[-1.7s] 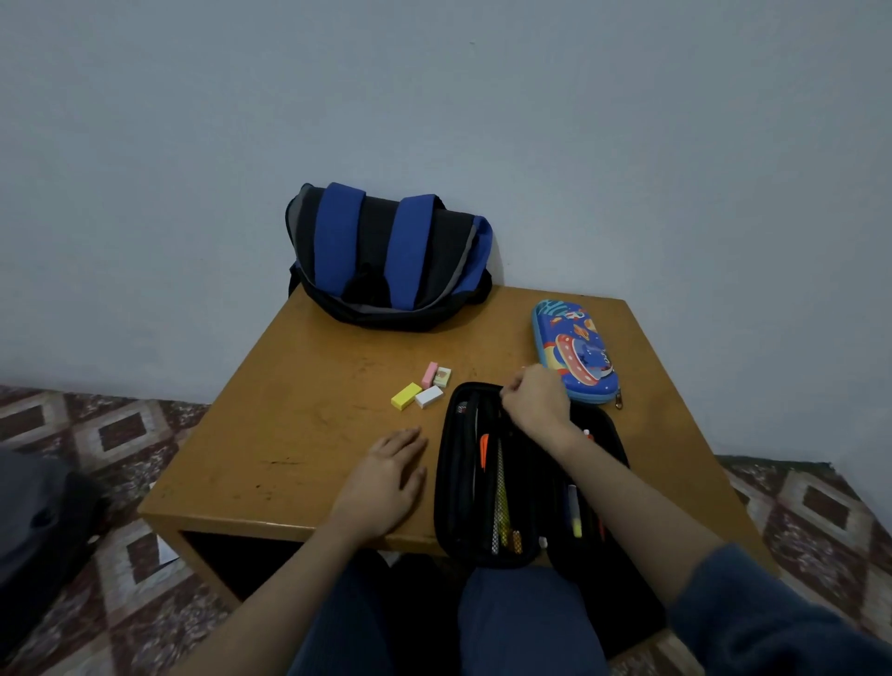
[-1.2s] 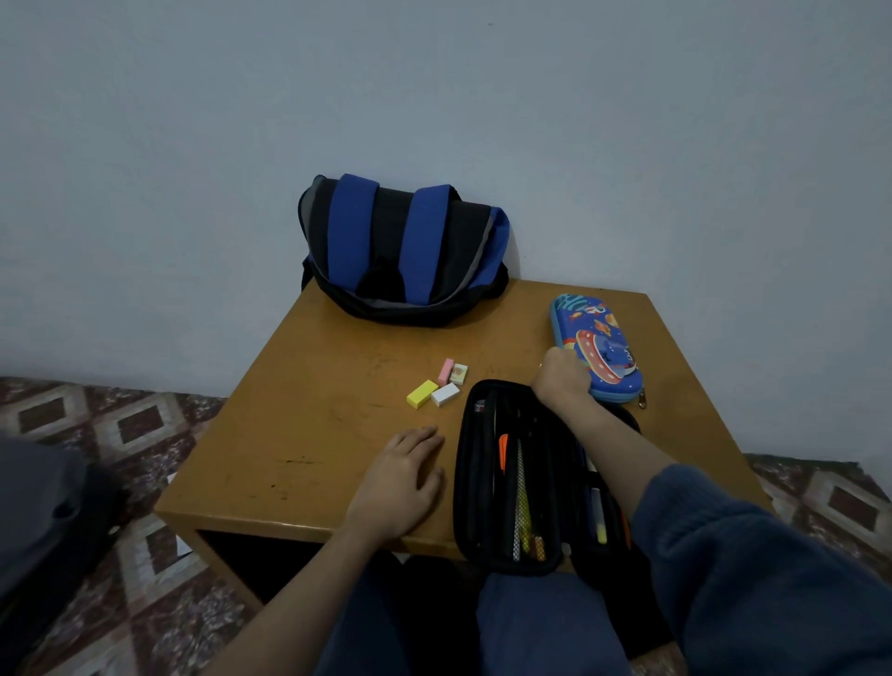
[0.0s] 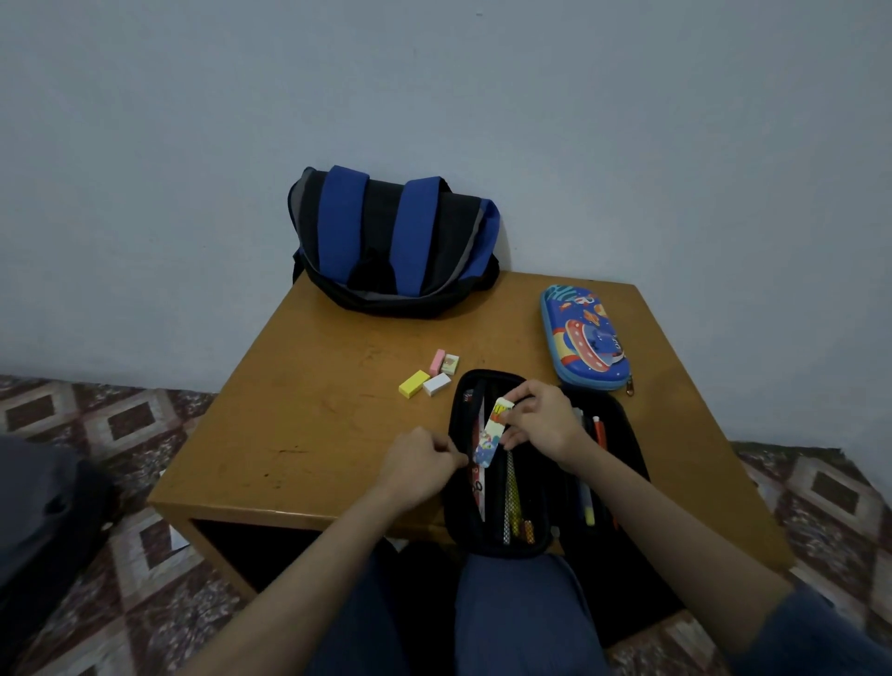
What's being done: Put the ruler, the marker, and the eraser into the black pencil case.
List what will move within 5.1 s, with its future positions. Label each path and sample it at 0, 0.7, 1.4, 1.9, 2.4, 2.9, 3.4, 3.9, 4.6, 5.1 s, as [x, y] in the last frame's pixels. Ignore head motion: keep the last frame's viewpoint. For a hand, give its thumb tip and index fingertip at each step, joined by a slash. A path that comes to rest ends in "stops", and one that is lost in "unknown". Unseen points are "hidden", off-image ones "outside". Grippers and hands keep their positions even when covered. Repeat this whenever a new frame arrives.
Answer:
long eraser with colorful sleeve: [493, 432] [485, 483] stops
pink eraser: [436, 361] [436, 361] [436, 361] [435, 345] [496, 400] [488, 426] [486, 435] stops
yellow eraser: [413, 383] [413, 383] [413, 383] [413, 383] [413, 383] [413, 383] [413, 383] [413, 383] [411, 382] [502, 381]
left hand: [465, 451]/[465, 466] [463, 432]/[467, 448] [395, 414]/[376, 383] [394, 416]/[377, 384] [480, 432]/[453, 439] [468, 446]/[463, 459] [485, 456]/[459, 430] [380, 421]/[360, 392] [376, 421]/[360, 393] [457, 402]/[439, 401]
right hand: [502, 413]/[506, 407] [475, 457]/[485, 442] [430, 341]/[442, 346] [442, 344]/[441, 333] [499, 401]/[500, 390] [484, 420]/[484, 409] [486, 422]/[485, 421] [444, 374]/[440, 381] [407, 391]/[414, 382] [501, 370]/[506, 364]

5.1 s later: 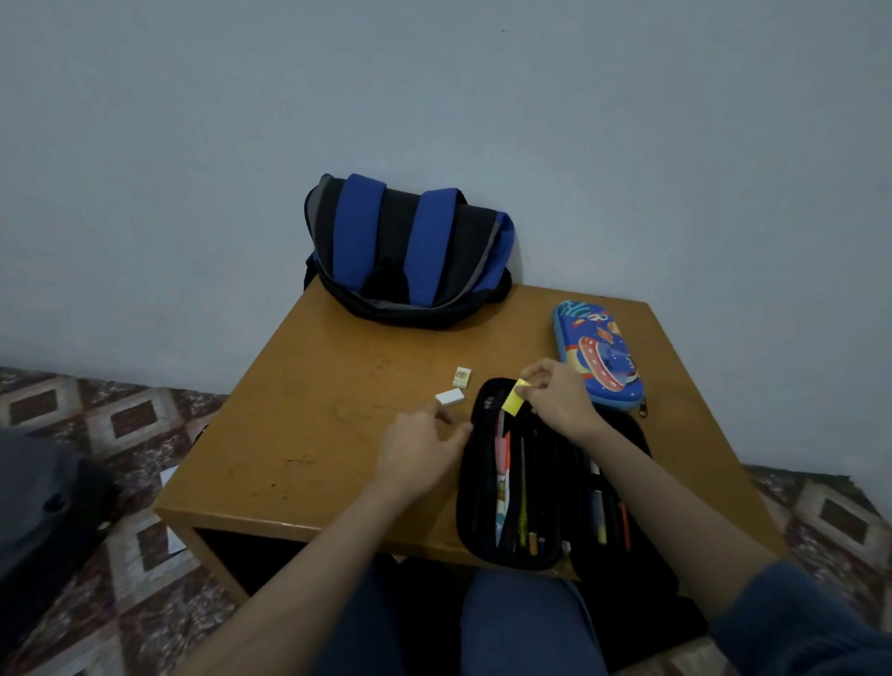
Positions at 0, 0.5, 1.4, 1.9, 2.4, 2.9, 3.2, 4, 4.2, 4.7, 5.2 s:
yellow eraser: [516, 397] [505, 416] [504, 425] stops
white eraser: [450, 397] [450, 397] [450, 397] [445, 400] [507, 364] [523, 402] [516, 403] [503, 409] stops
left hand: [471, 418]/[451, 416] [477, 436]/[475, 442] [456, 428]/[456, 411] [421, 437]/[419, 410] [423, 436]/[421, 409] [503, 423]/[480, 424] [497, 419]/[484, 421] [489, 418]/[489, 428] [483, 415]/[495, 400] [498, 451]/[500, 402] [500, 445]/[496, 402]
right hand: [515, 386]/[519, 380] [503, 404]/[512, 402] [518, 386]/[510, 396] [451, 392]/[450, 387] [506, 371]/[506, 360] [529, 398]/[526, 386] [524, 399]/[521, 392] [501, 405]/[498, 411] [504, 420]/[519, 420] [515, 423]/[538, 433] [513, 430]/[505, 442]

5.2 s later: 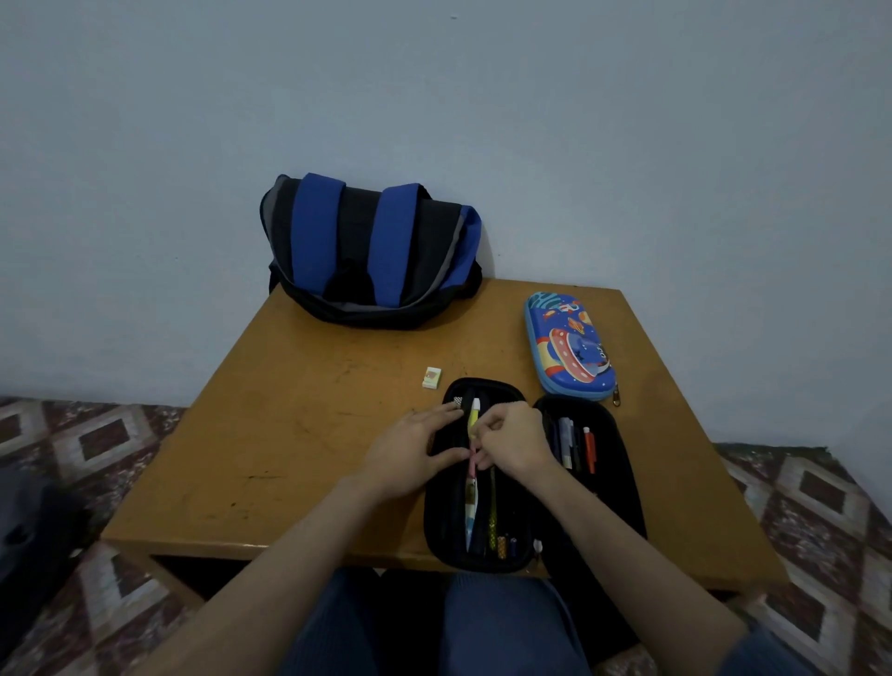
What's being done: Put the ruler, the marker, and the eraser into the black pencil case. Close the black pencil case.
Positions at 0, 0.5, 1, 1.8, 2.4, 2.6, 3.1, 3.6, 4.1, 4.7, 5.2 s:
black pencil case with space print: [534, 478] [534, 478] [534, 478] [534, 478] [534, 478] [534, 478] [534, 480] [537, 480] [487, 474] [491, 451] [541, 388]
small cream printed eraser: [432, 378] [432, 378] [427, 377] [487, 399] [465, 484] hidden hidden hidden hidden hidden hidden
left hand: [469, 446]/[465, 401] [395, 435]/[384, 397] [393, 434]/[382, 398] [456, 436]/[434, 447] [454, 466]/[443, 482] [455, 465]/[445, 482] [476, 486]/[462, 435] [477, 487]/[463, 437] [436, 430]/[427, 415] [463, 409]/[466, 411] [493, 444]/[500, 473]
right hand: [483, 429]/[474, 442] [464, 373]/[457, 380] [434, 375]/[432, 375] [491, 395]/[495, 388] [463, 477]/[461, 469] [460, 493]/[454, 491] [558, 434]/[566, 429] [620, 400]/[616, 444] [504, 449]/[495, 429] [517, 432]/[513, 422] [545, 389]/[553, 387]

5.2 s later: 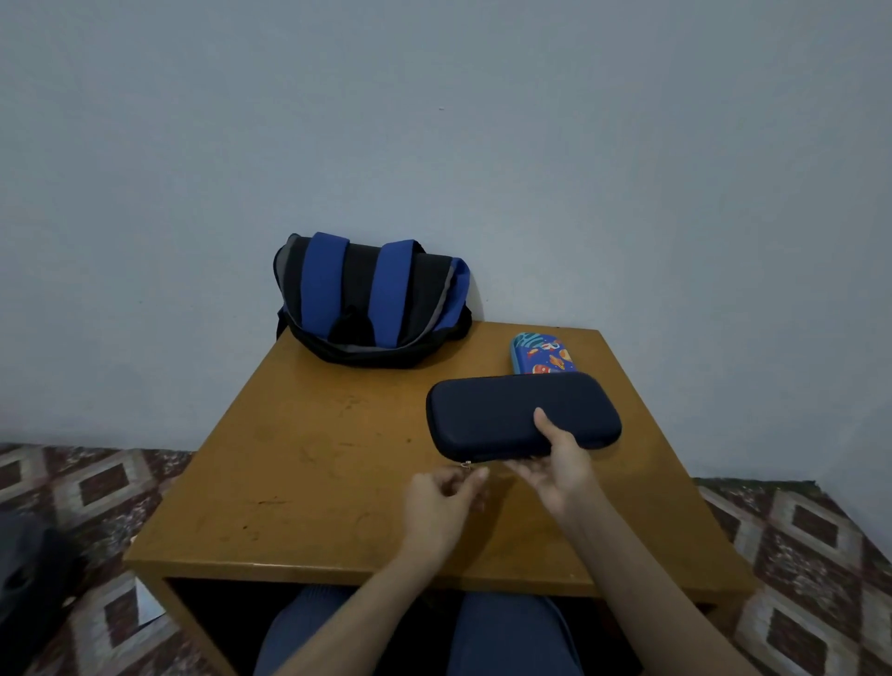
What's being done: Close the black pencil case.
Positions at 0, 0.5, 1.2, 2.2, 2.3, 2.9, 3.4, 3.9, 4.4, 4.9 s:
black pencil case with space print: [523, 415] [520, 421] [501, 485] [522, 450] [525, 446] [519, 389] [593, 400] [633, 400] [614, 377] [614, 373]
left hand: [481, 464]/[487, 490] [424, 441]/[425, 439] [428, 393]/[430, 404] [437, 407]/[434, 414] [444, 402]/[443, 409] [500, 412]/[491, 405] [476, 459]/[448, 429] [466, 482]/[442, 438] [474, 486]/[443, 435] [431, 467]/[428, 437]
right hand: [525, 415]/[533, 415] [524, 417]/[533, 420] [516, 437]/[490, 447] [539, 442]/[535, 427] [541, 439]/[537, 425] [537, 423]/[530, 427] [606, 431]/[619, 438] [662, 413]/[667, 424] [632, 400]/[652, 410] [479, 448]/[482, 424]

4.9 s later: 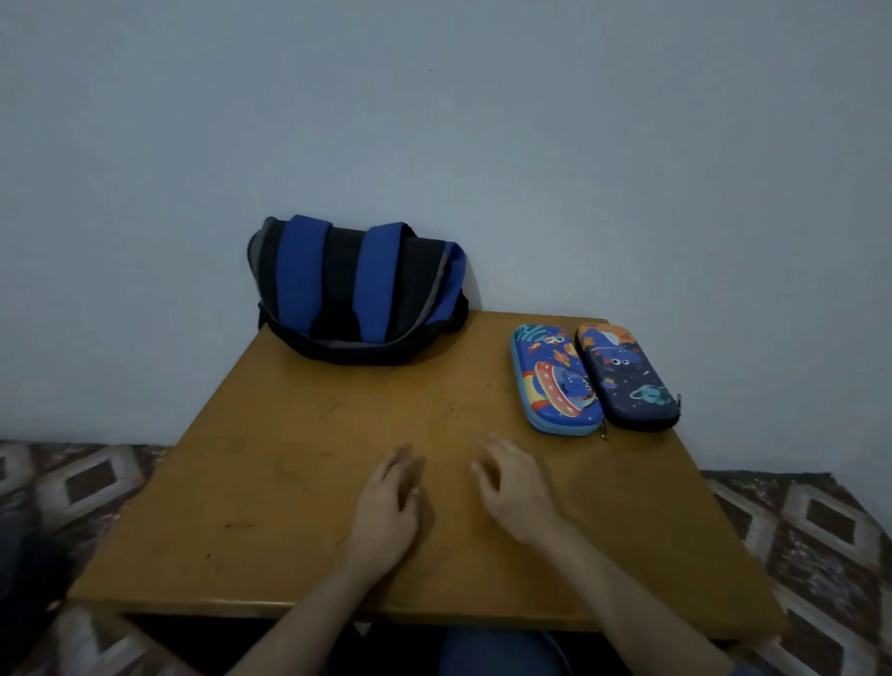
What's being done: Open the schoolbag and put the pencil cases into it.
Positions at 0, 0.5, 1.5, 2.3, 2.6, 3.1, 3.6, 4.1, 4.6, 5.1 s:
blue, gray and black backpack: [358, 290] [358, 290] [351, 356] [325, 397] [334, 391] [360, 349] [395, 390] [367, 399] [365, 394] [357, 406]
left hand: [417, 480]/[415, 445] [370, 362]/[354, 329] [362, 447]/[368, 419] [294, 542]/[303, 538] [280, 531]/[287, 531] [252, 393]/[240, 369] [350, 454]/[368, 432] [442, 481]/[419, 401] [416, 448]/[419, 453] [444, 449]/[429, 450]
right hand: [471, 459]/[475, 429] [452, 469]/[461, 428] [455, 469]/[466, 435] [358, 451]/[317, 391] [361, 376]/[357, 355] [491, 271]/[489, 274] [566, 354]/[561, 353] [541, 391]/[548, 425] [435, 468]/[456, 499] [474, 435]/[479, 462]

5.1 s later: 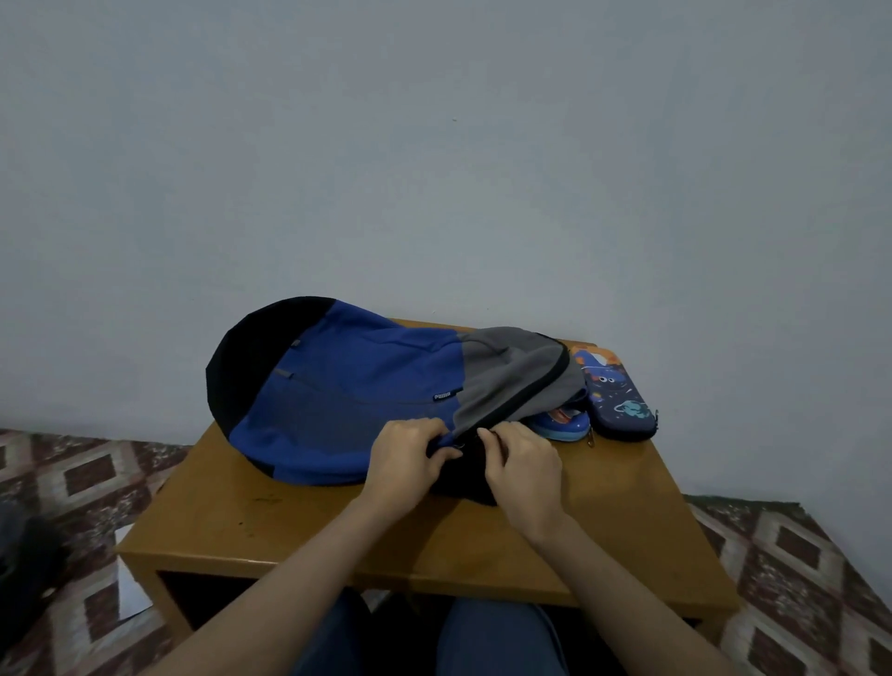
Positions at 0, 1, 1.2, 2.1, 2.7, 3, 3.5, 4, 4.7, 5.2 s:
blue, gray and black backpack: [390, 394] [306, 399] [307, 398] [282, 433] [363, 403] [366, 412] [378, 418] [363, 414] [355, 415] [347, 425]
left hand: [456, 440]/[443, 440] [386, 448]/[391, 443] [355, 455]/[360, 454] [390, 492]/[385, 497] [558, 326]/[551, 334] [482, 444]/[460, 452] [504, 389]/[491, 409] [270, 437]/[269, 453] [398, 408]/[382, 361] [393, 425]/[371, 394]
right hand: [484, 427]/[487, 451] [429, 412]/[439, 437] [484, 392]/[492, 421] [447, 403]/[461, 431] [553, 379]/[517, 378] [530, 439]/[530, 430] [561, 384]/[579, 372] [536, 430]/[546, 409] [540, 433]/[540, 412] [601, 410]/[626, 396]

